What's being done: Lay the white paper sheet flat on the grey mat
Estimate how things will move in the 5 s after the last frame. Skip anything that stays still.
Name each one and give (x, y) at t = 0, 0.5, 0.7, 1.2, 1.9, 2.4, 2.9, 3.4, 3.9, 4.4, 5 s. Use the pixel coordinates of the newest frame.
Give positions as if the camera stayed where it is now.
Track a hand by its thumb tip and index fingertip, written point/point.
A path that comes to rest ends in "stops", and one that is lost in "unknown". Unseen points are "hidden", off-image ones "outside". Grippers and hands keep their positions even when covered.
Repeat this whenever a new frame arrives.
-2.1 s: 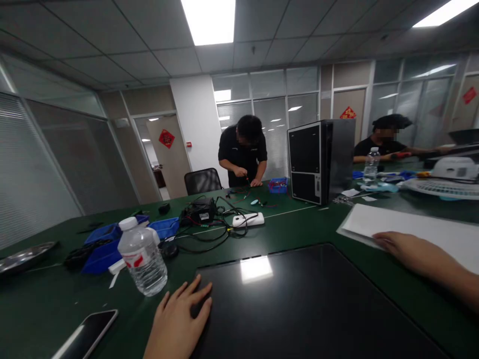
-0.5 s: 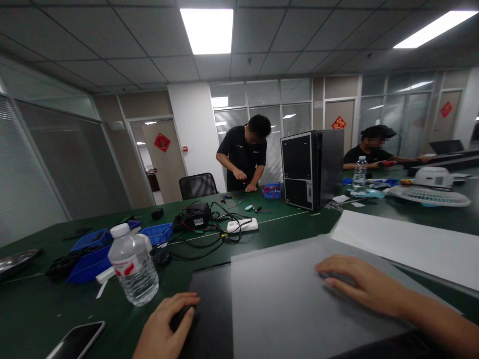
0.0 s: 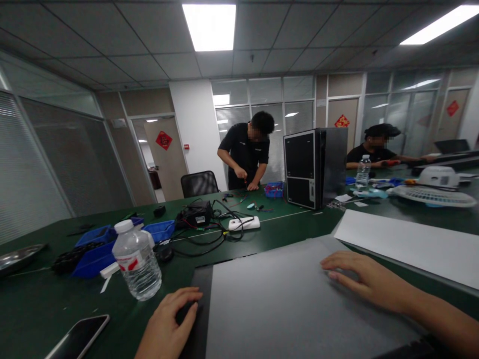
translucent grey sheet: (296, 299) (286, 303) (286, 305) (286, 305) (286, 305) (286, 305) hidden hidden hidden hidden hidden
white paper sheet: (418, 246) (418, 246) (418, 246) (440, 251) (365, 258) (326, 290) (296, 298) (287, 302) stops
left hand: (196, 301)/(202, 300) (201, 306)/(207, 296) (194, 311)/(207, 296) (199, 306)/(203, 292) (197, 307)/(202, 292) (199, 306)/(203, 292) (201, 301)/(204, 291) (198, 307)/(201, 291) (199, 305)/(201, 291) (197, 306)/(199, 289) (196, 305)/(199, 287)
right hand: (333, 277)/(322, 271) (334, 276)/(321, 267) (361, 249)/(356, 233) (374, 238)/(372, 241) (347, 264)/(342, 258) (341, 267)/(334, 266) (334, 272)/(325, 268) (330, 280)/(322, 278) (331, 276)/(324, 275) (330, 275)/(324, 273) (333, 273)/(323, 265)

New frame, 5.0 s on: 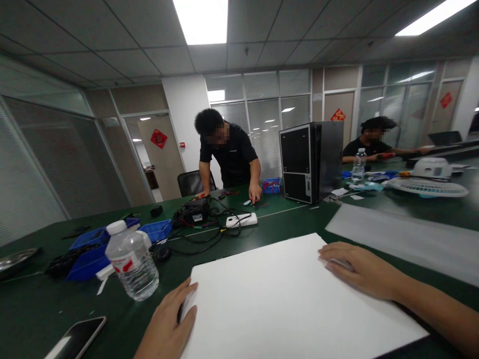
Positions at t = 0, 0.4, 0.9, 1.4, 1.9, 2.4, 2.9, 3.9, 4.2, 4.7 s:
translucent grey sheet: (412, 240) (412, 240) (420, 246) (422, 245) (414, 247) (356, 259) (337, 272) (295, 290) (284, 292) (282, 292)

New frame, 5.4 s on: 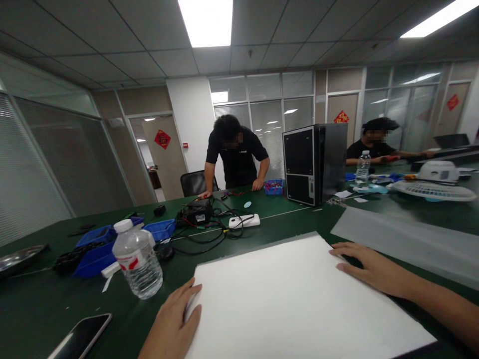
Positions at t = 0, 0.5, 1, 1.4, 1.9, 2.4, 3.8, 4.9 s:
translucent grey sheet: (417, 244) (417, 244) (418, 248) (418, 250) (386, 257) (367, 264) (331, 294) (289, 295)
right hand: (337, 265)/(329, 253) (355, 247)/(348, 234) unknown

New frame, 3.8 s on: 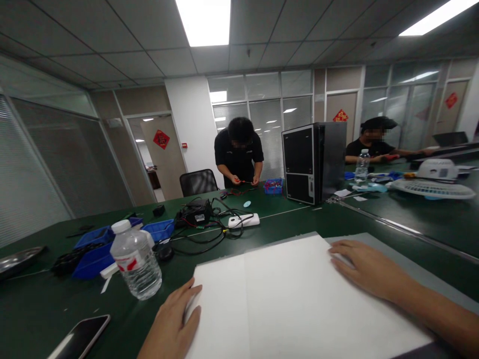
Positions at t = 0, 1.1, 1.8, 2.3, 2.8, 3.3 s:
translucent grey sheet: (333, 294) (290, 295) (288, 295) stops
right hand: (334, 259)/(330, 254) (332, 275)/(322, 267) (327, 281)/(317, 267) (332, 285)/(317, 265) (330, 285)/(316, 257) (332, 278)/(320, 252)

